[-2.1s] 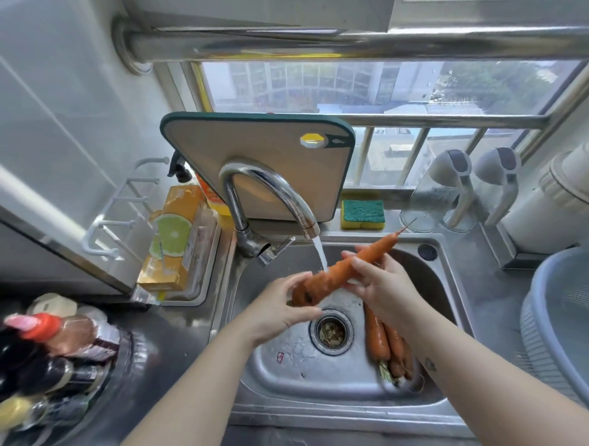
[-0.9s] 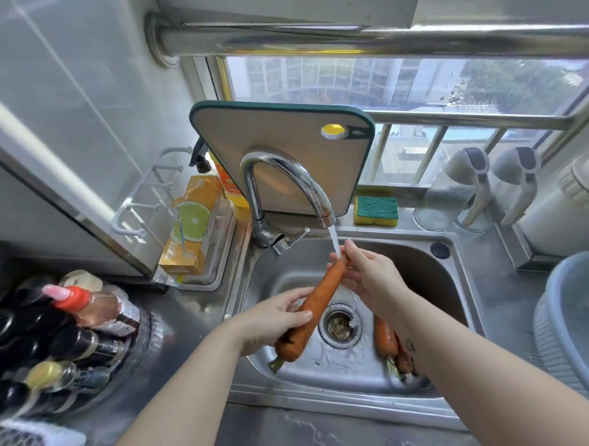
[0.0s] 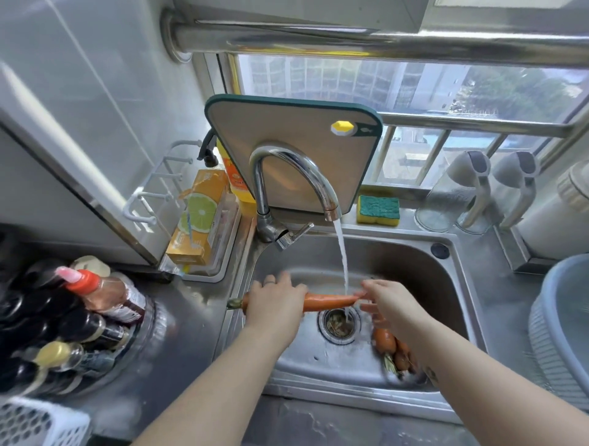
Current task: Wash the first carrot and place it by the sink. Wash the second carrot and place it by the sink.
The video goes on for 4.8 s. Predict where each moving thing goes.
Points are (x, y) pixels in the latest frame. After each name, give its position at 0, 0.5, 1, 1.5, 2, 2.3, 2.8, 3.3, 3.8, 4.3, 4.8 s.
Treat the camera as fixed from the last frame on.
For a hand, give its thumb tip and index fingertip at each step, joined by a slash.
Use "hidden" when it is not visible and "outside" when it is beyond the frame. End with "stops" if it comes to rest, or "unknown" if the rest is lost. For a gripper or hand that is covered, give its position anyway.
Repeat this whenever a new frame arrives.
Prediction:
long tapered carrot with green stem: (299, 303) (213, 318) (213, 324) (211, 331) stops
thick blunt carrot: hidden (385, 311) (385, 311) (397, 315) (399, 318) (399, 300) (373, 293) (367, 282) (351, 280) (340, 268) (346, 260)
left hand: (301, 305)/(303, 287) (225, 317)/(212, 304) (227, 312)/(213, 292) (323, 328)/(321, 311) (321, 316)/(321, 303) (331, 314)/(329, 305) (343, 259)/(349, 265) (348, 251)/(347, 254) (318, 257)/(327, 258) (332, 251)/(321, 246) (317, 246)/(324, 252)
right hand: (363, 281)/(354, 284) (298, 305)/(297, 305) (303, 312)/(299, 315) (387, 313)/(403, 298) (395, 322)/(414, 324) (395, 298)/(402, 315) (364, 305)/(373, 295) (359, 303)/(368, 304) (359, 302)/(362, 296) (328, 266)/(343, 293) (348, 266)/(364, 265)

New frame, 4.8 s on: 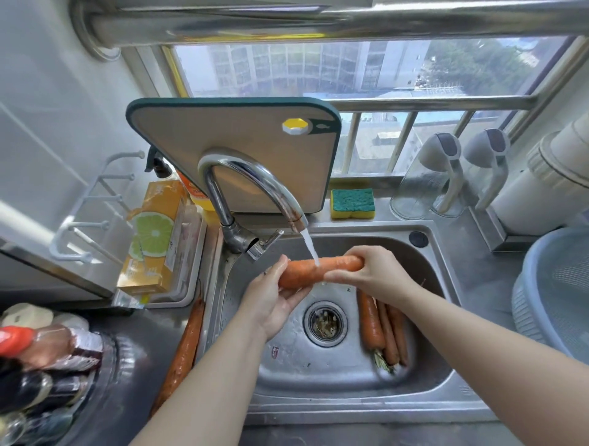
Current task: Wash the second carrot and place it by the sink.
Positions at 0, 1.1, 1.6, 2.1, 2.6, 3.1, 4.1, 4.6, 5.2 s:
thick blunt carrot: (319, 271) (307, 293) (310, 291) (317, 292) (317, 293) (299, 301) (301, 292) (310, 278) (306, 281)
left hand: (288, 256)/(297, 261) (297, 276)/(314, 301) (308, 269)/(322, 297) (310, 270)/(323, 296) (312, 271)/(323, 296) (300, 282)/(320, 310) (298, 268)/(311, 288) (293, 260)/(302, 272) (305, 267)/(311, 279)
right hand: (324, 275)/(342, 269) (297, 276)/(322, 250) (300, 276)/(310, 255) (305, 265)/(314, 255) (311, 249)/(317, 251) (311, 255)/(307, 258) (302, 266)/(300, 266) (305, 251)/(300, 279) (318, 246)/(302, 279)

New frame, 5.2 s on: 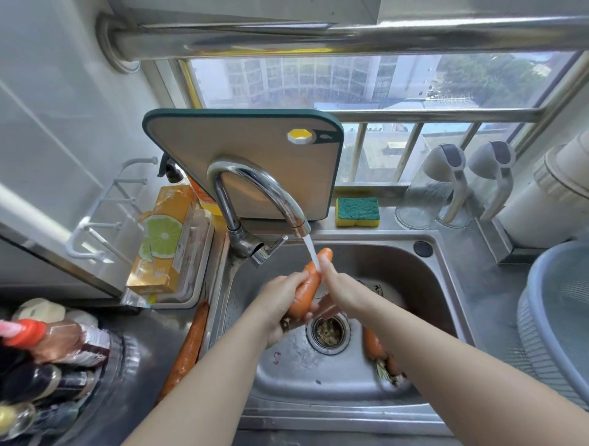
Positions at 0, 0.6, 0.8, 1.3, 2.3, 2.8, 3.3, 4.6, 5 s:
thick blunt carrot: (307, 285) (303, 279) (301, 278) (328, 273) (318, 262) (321, 258) (321, 263) (336, 276) (330, 280)
left hand: (307, 272)/(313, 285) (296, 261)/(308, 278) (302, 270)/(306, 276) (307, 256)/(317, 268) (295, 251)/(303, 264) (301, 248)/(306, 261) (301, 255)/(306, 266) (300, 247)/(317, 256) (323, 245)/(319, 248)
right hand: (321, 252)/(305, 285) (325, 256)/(316, 285) (317, 259)/(313, 270) (322, 254)/(322, 263) (300, 263)/(305, 255) (305, 263)/(308, 251) (309, 274)/(306, 254) (340, 287)/(349, 281) (329, 304)/(337, 302)

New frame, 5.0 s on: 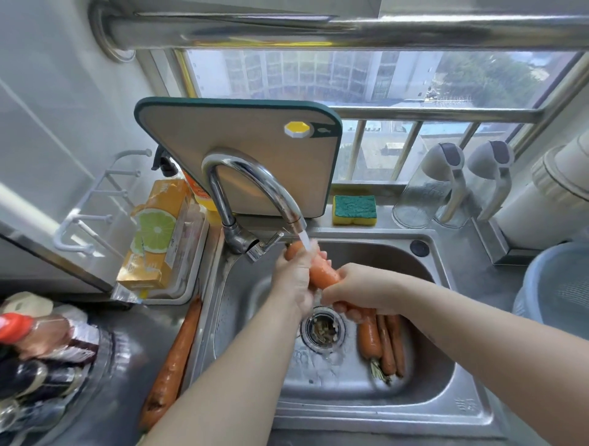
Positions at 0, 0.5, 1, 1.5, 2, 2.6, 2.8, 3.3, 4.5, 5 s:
thick blunt carrot: (326, 278) (326, 277) (317, 275) (334, 277) (342, 282) (330, 286) (314, 287) (307, 277) (309, 276) (313, 277)
left hand: (319, 242)/(315, 245) (292, 238)/(308, 248) (287, 235)/(298, 244) (300, 229)/(315, 239) (294, 221)/(323, 234) (318, 258)/(313, 251) (293, 246)/(298, 254) (284, 246)/(290, 251) (279, 244)/(286, 237) (304, 254)/(291, 244)
right hand: (324, 302)/(332, 300) (317, 302)/(329, 299) (304, 270)/(320, 288) (314, 249)/(322, 283) (333, 287)/(336, 282) (317, 257)/(315, 299) (296, 282)/(306, 297) (302, 277)/(304, 289) (308, 277)/(298, 281) (307, 290)/(310, 287)

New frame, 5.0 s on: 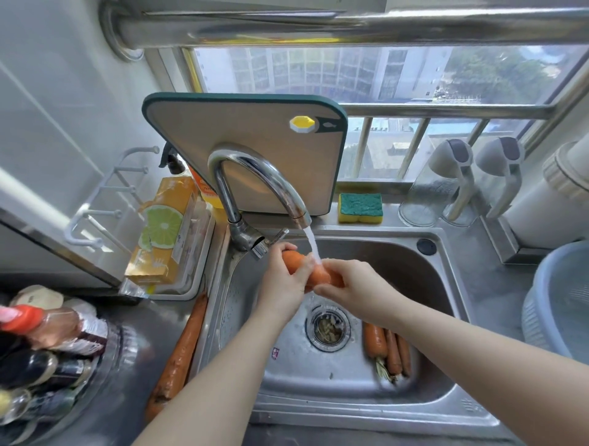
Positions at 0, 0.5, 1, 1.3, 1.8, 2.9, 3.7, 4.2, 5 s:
thick blunt carrot: (318, 273) (325, 269) (330, 276) (328, 270) (338, 279) (304, 275) (307, 302) (300, 299) (301, 295)
left hand: (309, 251)/(296, 240) (316, 259)/(311, 243) (304, 242)/(312, 245) (315, 254)/(307, 241) (307, 253)/(319, 248) (318, 273)/(299, 280) (323, 285)/(323, 301) (297, 266)/(319, 292) (299, 260)/(320, 287)
right hand: (312, 286)/(315, 283) (327, 243)/(338, 272) (321, 272)/(342, 288) (317, 276)/(337, 263) (320, 270)/(338, 295) (302, 259)/(304, 271) (320, 237)/(309, 255) (306, 270)/(296, 243) (311, 262)/(304, 234)

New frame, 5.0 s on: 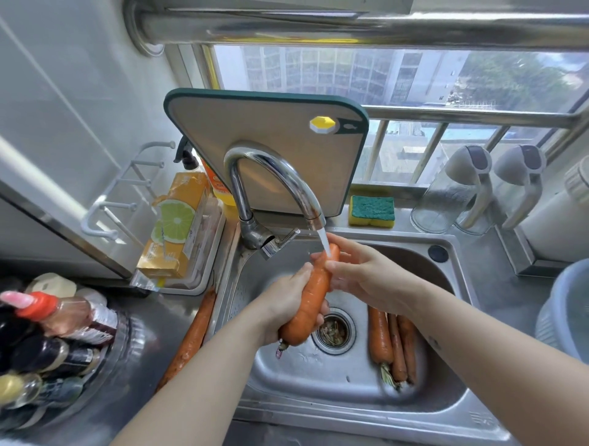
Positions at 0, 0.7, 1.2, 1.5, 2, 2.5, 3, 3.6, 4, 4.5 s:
thick blunt carrot: (311, 296) (315, 289) (320, 289) (322, 279) (331, 264) (327, 267) (335, 275) (344, 271) (341, 270) (328, 262)
left hand: (311, 262)/(331, 289) (316, 253)/(336, 278) (337, 279)/(343, 274) (318, 257)/(337, 268) (333, 257)/(335, 275) (302, 250)/(297, 249) (301, 243)/(306, 244) (309, 247)/(315, 247) (310, 248)/(323, 256) (295, 242)/(309, 247)
right hand: (323, 263)/(316, 235) (305, 268)/(322, 225) (327, 236)/(318, 229) (326, 248)/(326, 227) (337, 246)/(345, 233) (340, 273)/(334, 250) (337, 270)/(356, 298) (350, 280)/(374, 278) (346, 286)/(357, 263) (336, 277)/(331, 250)

